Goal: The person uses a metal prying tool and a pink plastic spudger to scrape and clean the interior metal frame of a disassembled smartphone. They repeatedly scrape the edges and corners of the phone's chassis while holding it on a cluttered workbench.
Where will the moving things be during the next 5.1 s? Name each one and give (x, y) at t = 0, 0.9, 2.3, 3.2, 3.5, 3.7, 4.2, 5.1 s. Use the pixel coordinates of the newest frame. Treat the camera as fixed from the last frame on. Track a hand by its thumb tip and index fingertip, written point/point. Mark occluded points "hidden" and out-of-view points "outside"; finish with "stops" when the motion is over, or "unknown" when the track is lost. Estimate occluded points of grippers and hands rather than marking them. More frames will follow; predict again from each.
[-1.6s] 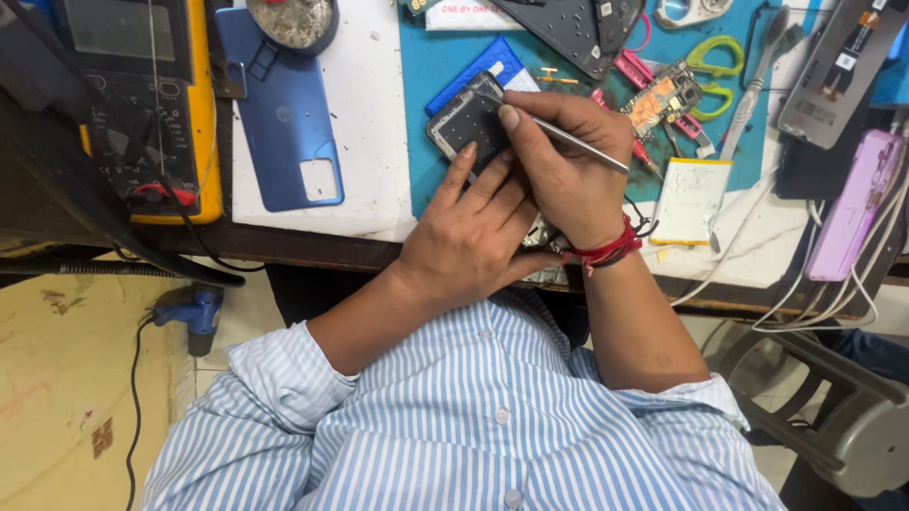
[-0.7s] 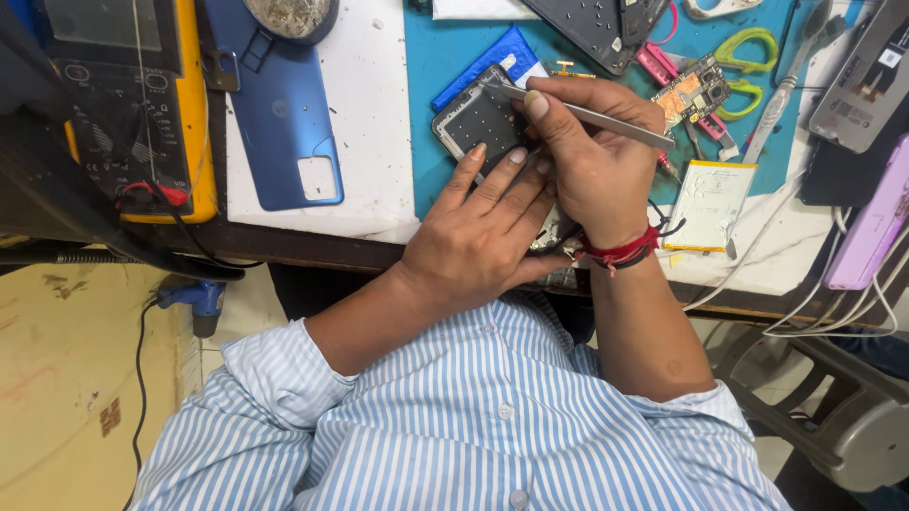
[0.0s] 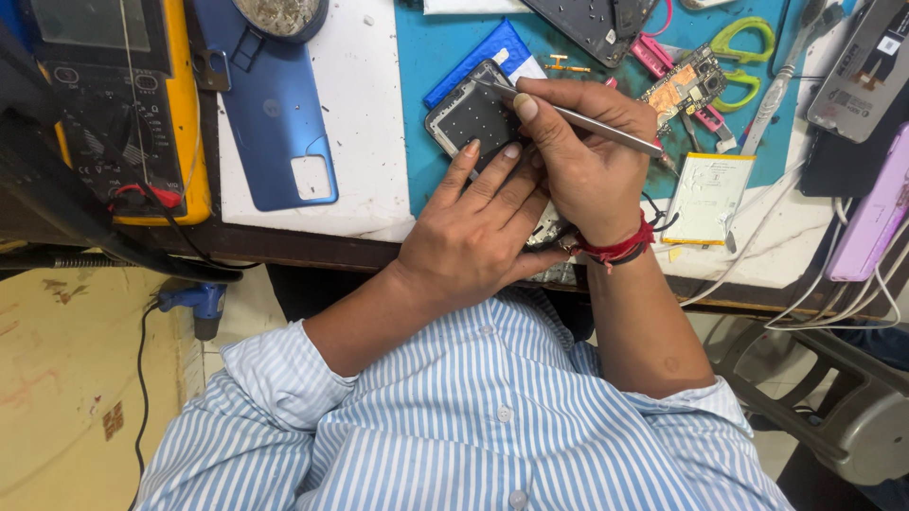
metal tweezers (prying tool): (577, 119) (586, 115) (541, 157) (538, 158) (528, 169) (509, 178) (525, 164) (537, 149)
left hand: (566, 254)/(548, 178) (568, 257)/(546, 176) (559, 258)/(537, 184) (561, 257)/(529, 183) (559, 259)/(526, 188) (552, 259)/(522, 203) (564, 261)/(525, 193) (554, 249)/(528, 176)
right hand: (525, 103)/(526, 84) (539, 92)/(539, 73) (501, 131)/(504, 113) (489, 143)/(489, 122) (480, 150)/(478, 131) (468, 174)/(461, 152) (480, 155)/(474, 132) (487, 127)/(489, 111)

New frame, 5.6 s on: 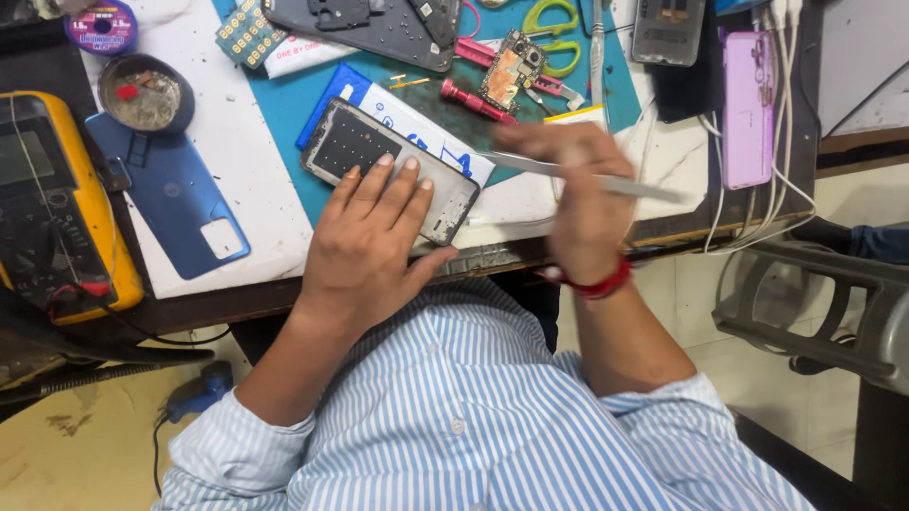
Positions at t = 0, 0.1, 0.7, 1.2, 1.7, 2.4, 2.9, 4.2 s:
smartphone metal frame: (393, 168) (393, 168) (418, 166) (420, 170) (431, 161) stops
metal tweezers (prying tool): (589, 177) (673, 161) (667, 119) (661, 83) stops
pink plastic scraping tool: (520, 72) (520, 72) (525, 79) outside (506, 68) (384, 177) (383, 178) (377, 194)
blue and white packet: (398, 125) (398, 125) (346, 134) (338, 129) stops
left hand: (450, 255)/(423, 184) (455, 249)/(425, 180) (468, 224)/(426, 95) (402, 232)/(301, 115) (411, 214)/(317, 94) (408, 207)/(327, 90) (401, 200)/(334, 93) (392, 203)/(343, 102)
right hand: (575, 154)/(542, 156) (650, 121)/(624, 136) (555, 99)/(569, 88) outside (596, 27)/(567, 8) (384, 178)/(373, 161) (381, 180)/(377, 166) (380, 195)/(373, 187)

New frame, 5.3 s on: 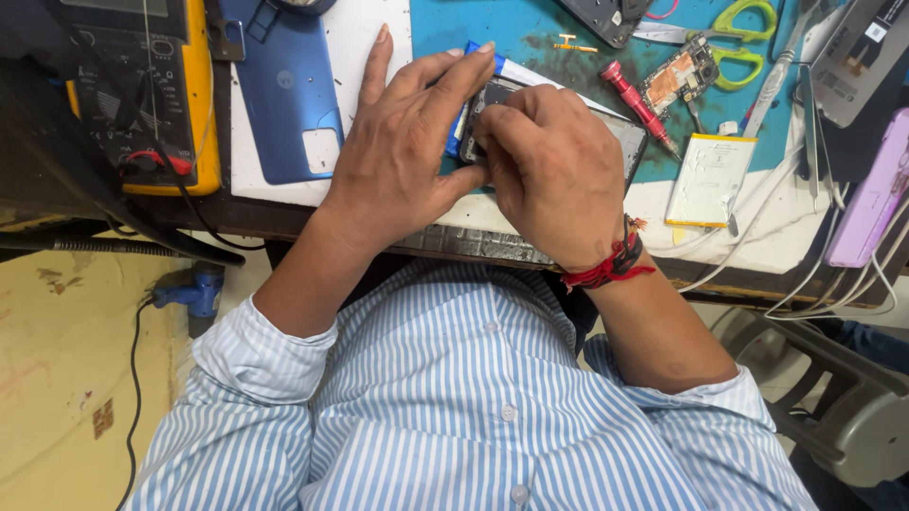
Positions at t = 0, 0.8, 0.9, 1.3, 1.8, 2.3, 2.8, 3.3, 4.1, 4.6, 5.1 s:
smartphone metal frame: (551, 135) (554, 132) (553, 134) (554, 133) (539, 142) (520, 131) stops
pink plastic scraping tool: hidden (513, 138) (524, 141) (565, 150) (615, 160) (594, 126) (557, 63) (557, 58) (550, 66) (553, 54) (553, 55)
left hand: (488, 176)/(485, 46) (499, 182)/(489, 48) (496, 183)/(489, 49) (496, 182)/(489, 54) (479, 137)/(453, 82) (515, 218)/(485, 89) (525, 248)/(494, 107) (527, 252)/(500, 111) (523, 250)/(499, 110) stops
right hand: (486, 139)/(484, 127) (500, 142)/(498, 133) (493, 142)/(493, 134) (492, 171)/(479, 158) (597, 145)/(603, 137) (565, 104)/(568, 94) (535, 46)/(534, 30) (535, 43)/(532, 36) (528, 48)/(529, 42) (534, 39)/(536, 27) (529, 36)/(530, 26)

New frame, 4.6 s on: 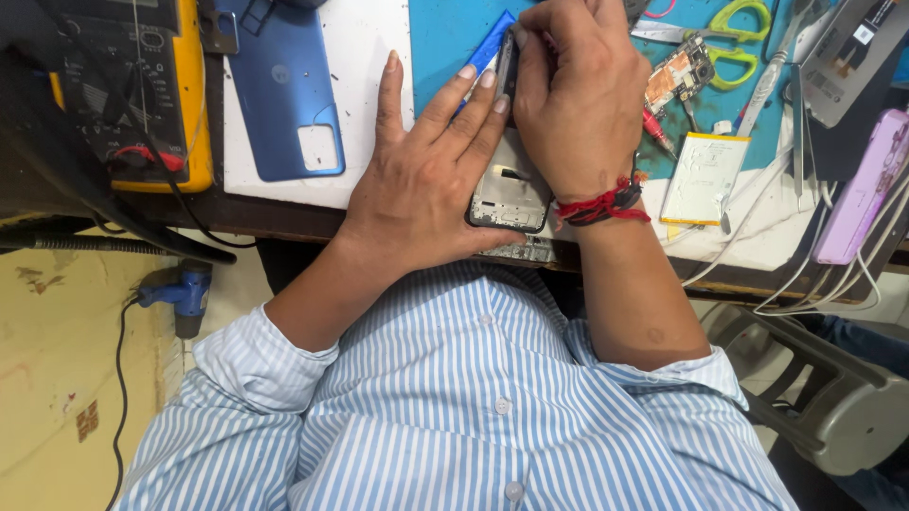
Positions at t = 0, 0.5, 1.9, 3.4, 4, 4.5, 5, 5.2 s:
pink plastic scraping tool: (551, 51) (551, 53) hidden (569, 87) (562, 47) (575, 50) (588, 53) (575, 27)
left hand: (517, 245)/(496, 106) (517, 244)/(497, 101) (514, 250)/(463, 59) (515, 245)/(452, 55) (518, 247)/(462, 44) stops
right hand: (532, 37)/(534, 24) (527, 33)/(528, 23) (519, 64)/(522, 57) (544, 84)/(538, 77) (542, 32)/(537, 29) (538, 77)/(519, 62) (559, 44)/(555, 37) (549, 10)/(554, 15)

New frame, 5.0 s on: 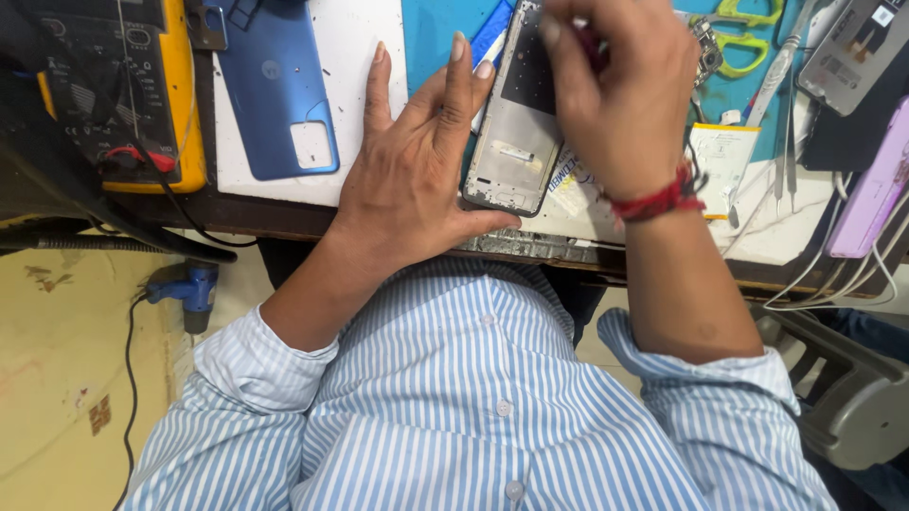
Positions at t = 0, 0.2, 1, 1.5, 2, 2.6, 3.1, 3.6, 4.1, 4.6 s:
pink plastic scraping tool: (589, 43) (575, 15) (564, 40) (542, 110) (525, 157) hidden hidden (579, 32) (579, 19) (578, 16)
left hand: (520, 237)/(453, 35) (519, 237)/(455, 35) (518, 239)/(464, 49) (512, 234)/(454, 32) (525, 230)/(456, 28) (505, 201)/(458, 41) (517, 219)/(466, 37) (518, 228)/(467, 44) (518, 228)/(469, 33) (515, 226)/(479, 48)
right hand: (558, 33)/(554, 26) outside/(554, 3) (536, 29)/(527, 21) (512, 100)/(507, 86) (496, 145)/(490, 129) (498, 191)/(477, 166) (503, 185)/(489, 175) (549, 22)/(553, 19) outside/(569, 16) (551, 5)/(560, 6)

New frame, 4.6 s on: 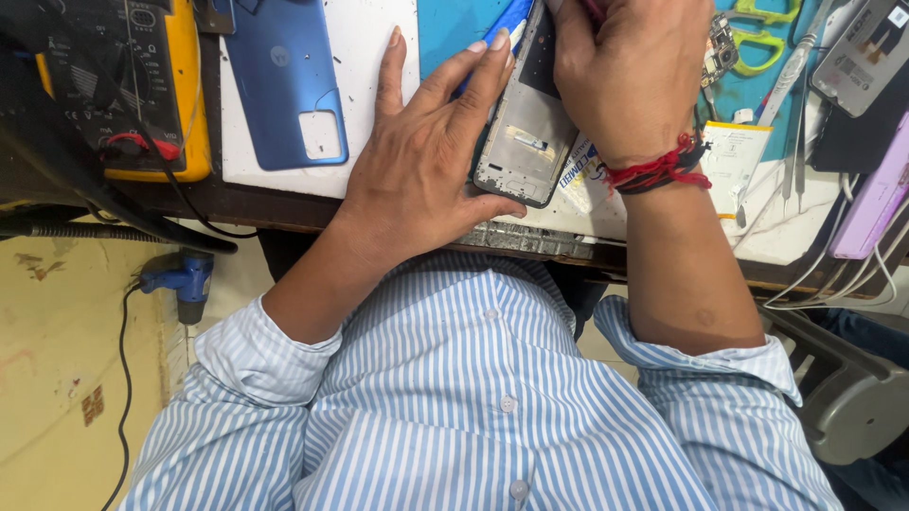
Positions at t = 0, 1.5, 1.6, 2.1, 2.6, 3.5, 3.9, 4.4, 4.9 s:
smartphone metal frame: (545, 102) (546, 104) (547, 103) (544, 97) (488, 94) (573, 134) (576, 127) stops
pink plastic scraping tool: (594, 9) hidden hidden (609, 167) (644, 162) (581, 122) (557, 92) (551, 121) (545, 106)
left hand: (521, 222)/(492, 39) (491, 183)/(470, 28) (499, 189)/(475, 26) (535, 201)/(487, 48) (439, 186)/(418, 33) (500, 173)/outside (511, 179)/outside (513, 174)/outside (509, 172)/outside
right hand: outside (497, 192)/(473, 168) (503, 194)/(479, 174) (589, 155)/(599, 128) (627, 146)/(639, 121) (545, 103)/(545, 97) (535, 82)/(533, 71) (520, 106)/(518, 96) (527, 89)/(524, 78)

